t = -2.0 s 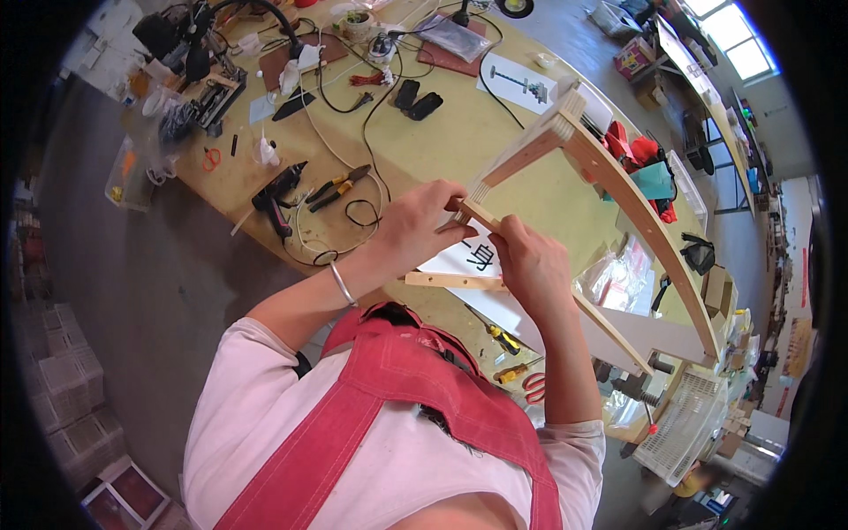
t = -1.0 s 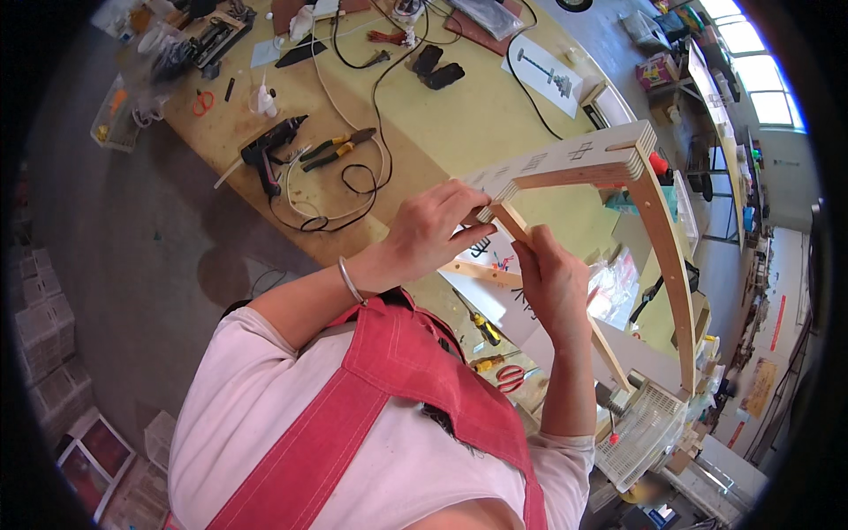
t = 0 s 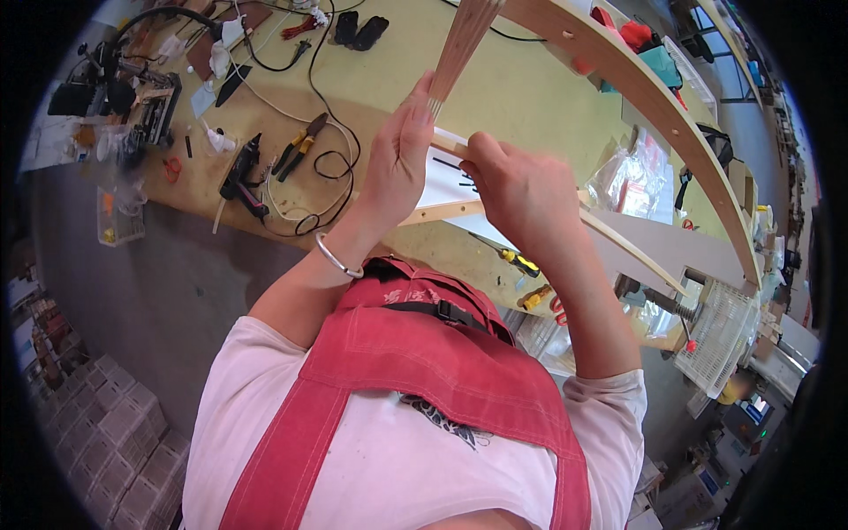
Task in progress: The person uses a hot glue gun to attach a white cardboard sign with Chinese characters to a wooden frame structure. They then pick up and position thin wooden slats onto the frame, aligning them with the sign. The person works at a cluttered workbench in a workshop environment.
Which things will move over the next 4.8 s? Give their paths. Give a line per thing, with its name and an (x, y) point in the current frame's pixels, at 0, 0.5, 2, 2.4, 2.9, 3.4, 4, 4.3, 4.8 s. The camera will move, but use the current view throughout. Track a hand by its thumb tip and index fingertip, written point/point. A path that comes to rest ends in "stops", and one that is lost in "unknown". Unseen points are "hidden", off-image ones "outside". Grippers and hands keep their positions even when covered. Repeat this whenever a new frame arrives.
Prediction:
wooden frame with white sign panels: (629, 119) (612, 120) (595, 152) (571, 177) stops
left hand: (424, 112)/(426, 79) (422, 108)/(430, 80) (394, 94)/(412, 72) (317, 106)/(353, 75) (289, 145)/(303, 134) (521, 338)/(520, 316) (581, 426)/(583, 418) (611, 432)/(611, 427) (636, 418)/(636, 413)
right hand: (473, 166)/(486, 162) (470, 166)/(487, 161) (470, 180)/(499, 156) (502, 235)/(557, 189) (526, 336)/(559, 326) (543, 430)/(558, 428) (533, 475)/(537, 476) (517, 469)/(515, 468) (543, 459)/(540, 459)

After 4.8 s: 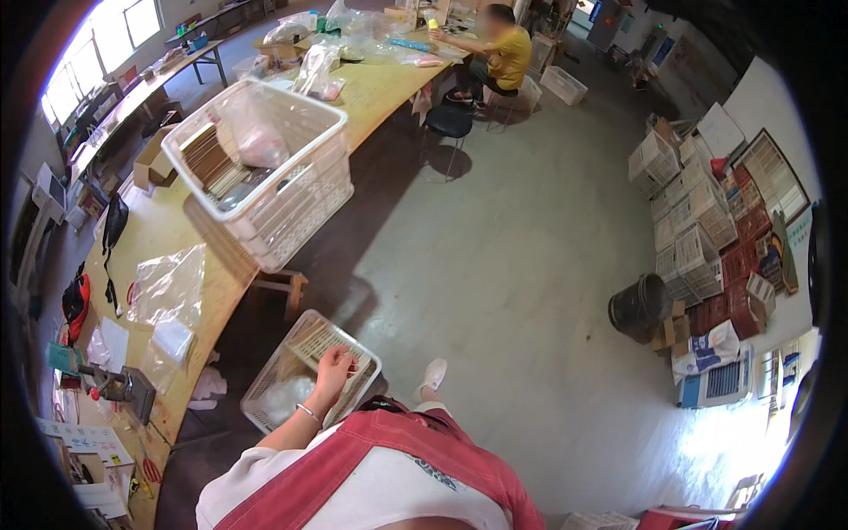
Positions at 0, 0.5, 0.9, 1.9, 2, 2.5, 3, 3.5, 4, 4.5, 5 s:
left hand: (349, 355)/(351, 348) (395, 256)/(393, 254) (410, 148)/(410, 149) (379, 117)/(365, 117) (376, 122)/(359, 123) (383, 134)/(358, 134) (388, 122)/(369, 134) (395, 119)/(373, 131) (398, 117)/(375, 131) (398, 127)/(374, 139) (400, 134)/(374, 146)
right hand: (473, 475)/(473, 477) (547, 292)/(546, 294) (520, 255)/(520, 259) (459, 116)/(459, 118) (450, 114)/(451, 115) (419, 92)/(419, 95) (409, 82)/(408, 83) (378, 65)/(373, 58) (386, 45)/(387, 41) (346, 56)/(341, 47) (365, 47)/(360, 45)

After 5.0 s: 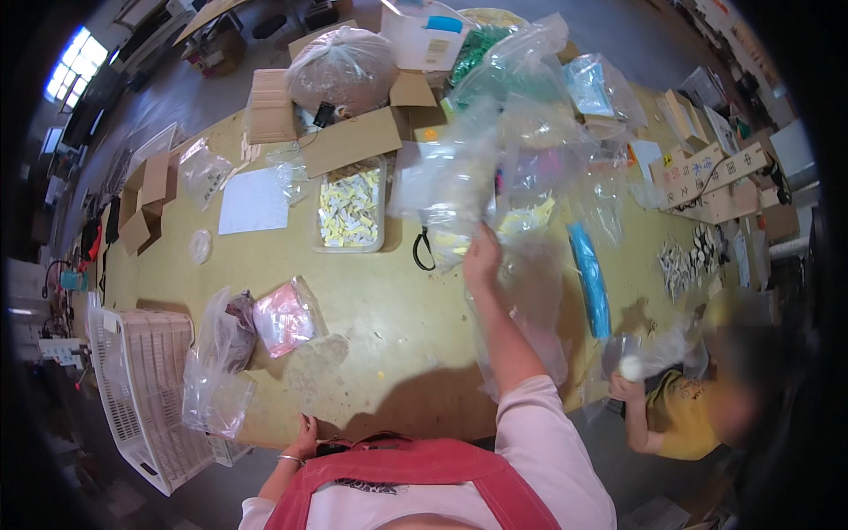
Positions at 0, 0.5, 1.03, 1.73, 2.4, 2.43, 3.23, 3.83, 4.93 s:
clear bag of yellow and white pieces: (450, 179) (390, 212) stops
left hand: (333, 448)/(310, 418) (330, 427)/(306, 399) (332, 424)/(309, 394) (332, 430)/(311, 397) (327, 434)/(310, 400) (328, 435)/(311, 401) (374, 492)/(376, 473) (480, 508)/(483, 488) (623, 462)/(616, 456)
right hand: (477, 238)/(476, 220) (488, 190)/(530, 171) (466, 231)/(465, 220) (439, 270)/(438, 258) (438, 460)/(439, 454) (438, 467)/(439, 460) outside outside (631, 522)/(629, 522)

